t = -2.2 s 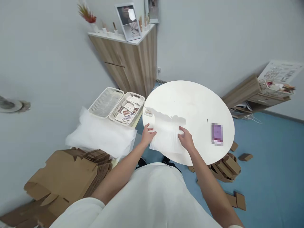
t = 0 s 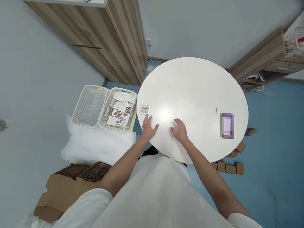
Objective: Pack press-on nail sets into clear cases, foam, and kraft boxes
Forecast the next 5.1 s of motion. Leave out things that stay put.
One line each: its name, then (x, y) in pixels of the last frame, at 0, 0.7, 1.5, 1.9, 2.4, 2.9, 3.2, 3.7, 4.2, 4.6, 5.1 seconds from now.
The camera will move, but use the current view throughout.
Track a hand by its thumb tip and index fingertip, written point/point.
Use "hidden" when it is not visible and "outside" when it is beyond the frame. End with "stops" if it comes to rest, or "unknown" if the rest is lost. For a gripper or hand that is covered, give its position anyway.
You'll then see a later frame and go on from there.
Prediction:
white foam wrapping sheet: (184, 124) (184, 124) (184, 124) (184, 124) (187, 133) (186, 132) (185, 132) (185, 134) (186, 133) (186, 130) (185, 132)
clear case of press-on nails: (145, 110) (146, 112) (186, 135) (186, 139) (187, 142) (183, 143) (183, 142) (185, 145) (184, 148) hidden hidden
left hand: (158, 126)/(153, 117) (144, 120)/(141, 112) (180, 146)/(183, 136) (181, 150)/(183, 140) (180, 153)/(183, 144) (179, 153)/(184, 142) (179, 153)/(184, 143) (180, 149)/(186, 146) (179, 152)/(184, 148) (184, 141)/(183, 142) (186, 141)/(188, 134)
right hand: (172, 128)/(174, 121) (146, 120)/(150, 111) (194, 147)/(191, 139) (194, 150)/(190, 142) (193, 154)/(190, 147) (188, 153)/(186, 143) (188, 150)/(185, 144) (188, 153)/(185, 145) (191, 156)/(187, 150) (194, 146)/(190, 141) (192, 136)/(188, 136)

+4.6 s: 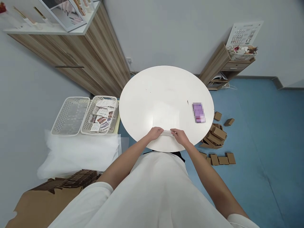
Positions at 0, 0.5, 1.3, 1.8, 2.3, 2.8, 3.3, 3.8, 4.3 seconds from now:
white foam wrapping sheet: (166, 123) (166, 125) (167, 128) (163, 131) (160, 131) (163, 130) (165, 131) (161, 127) (157, 130)
left hand: (164, 130)/(164, 133) (166, 130)/(166, 125) (163, 139)/(166, 131) unknown
right hand: (173, 133)/(170, 130) (171, 126)/(168, 127) (169, 139)/(166, 134) (169, 137)/(167, 134) (169, 128)/(168, 125) (170, 132)/(175, 126) (172, 131)/(172, 132) (168, 133)/(166, 130) (164, 136)/(163, 126)

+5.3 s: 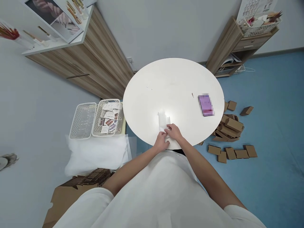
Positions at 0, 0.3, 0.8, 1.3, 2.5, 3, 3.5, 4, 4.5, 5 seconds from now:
white foam wrapping sheet: (164, 124) (164, 125) (164, 126) (164, 133) (164, 127) (161, 126) (145, 125) (131, 115) stops
left hand: (167, 142)/(169, 135) (163, 137)/(163, 129) (165, 138)/(165, 127) (162, 138)/(164, 135) (160, 131)/(157, 127) (159, 132)/(156, 126) (143, 130)/(142, 125) (129, 119)/(128, 115) (129, 119)/(128, 116) (128, 129)/(125, 125)
right hand: (167, 130)/(166, 127) (167, 130)/(166, 125) (168, 137)/(164, 128) (167, 137)/(165, 133) (171, 130)/(172, 124) (165, 130)/(166, 123) (148, 129)/(151, 121) (133, 119)/(137, 112) (136, 123)/(138, 115) (132, 125)/(130, 117)

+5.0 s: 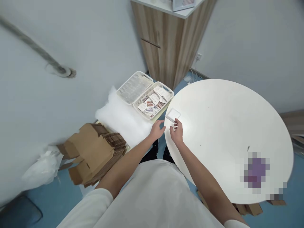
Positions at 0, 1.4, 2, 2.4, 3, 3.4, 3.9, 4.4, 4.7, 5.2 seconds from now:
kraft cardboard mailer box: (90, 152) (93, 149) (88, 151) (82, 153) (94, 144) (158, 139) (206, 152) stops
left hand: (164, 127)/(164, 121) (104, 170)/(100, 158) (92, 167)/(98, 166) (85, 175)/(94, 171) (87, 170)/(58, 160) (130, 153)/(123, 138) (181, 153)/(181, 147) (188, 149)/(191, 145) (188, 146)/(190, 141) (186, 165)/(192, 159)
right hand: (172, 127)/(175, 119) (111, 144)/(111, 140) (101, 169)/(104, 163) (102, 148)/(108, 139) (116, 144)/(117, 135) (186, 151)/(184, 141) (235, 179)/(226, 168) (227, 181)/(220, 175) (221, 182)/(222, 173) (228, 166)/(234, 162)

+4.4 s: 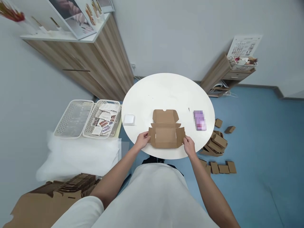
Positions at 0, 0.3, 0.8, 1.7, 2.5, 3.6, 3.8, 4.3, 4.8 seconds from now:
kraft cardboard mailer box: (166, 130) (166, 128) (167, 128) (167, 128) (164, 132) (161, 134) (161, 134) (159, 135) (159, 136)
left hand: (150, 137)/(152, 133) (151, 136)/(152, 131) (158, 150)/(160, 142) (160, 145)/(162, 127) (158, 148)/(158, 131) (153, 144)/(150, 138) (151, 142)/(150, 138) (149, 143)/(149, 140) (153, 151)/(150, 134)
right hand: (184, 138)/(181, 139) (184, 142)/(183, 136) (182, 128)/(185, 123) (178, 125)/(175, 122) (171, 148)/(169, 131) (165, 150)/(166, 133) (164, 151)/(165, 133) (163, 154)/(164, 135) unknown

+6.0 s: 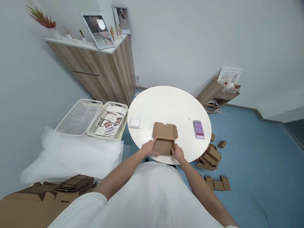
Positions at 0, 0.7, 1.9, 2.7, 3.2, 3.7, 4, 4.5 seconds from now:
white foam wrapping sheet: (135, 123) (135, 123) (135, 123) (135, 123) (135, 123) (136, 125) (144, 131) (173, 138)
kraft cardboard mailer box: (164, 139) (163, 139) (173, 132) stops
left hand: (159, 156)/(156, 138) (156, 148)/(153, 145) (168, 146)/(161, 142) (143, 138)/(138, 137) (130, 124)/(128, 123) (132, 127)/(132, 125) (141, 134)/(140, 132) (170, 143)/(168, 137)
right hand: (173, 149)/(173, 148) (174, 147)/(175, 145) (185, 145)/(183, 142) (166, 139)/(165, 135) (141, 123)/(142, 123) (139, 127)/(141, 124) (149, 135)/(150, 131) (177, 144)/(177, 138)

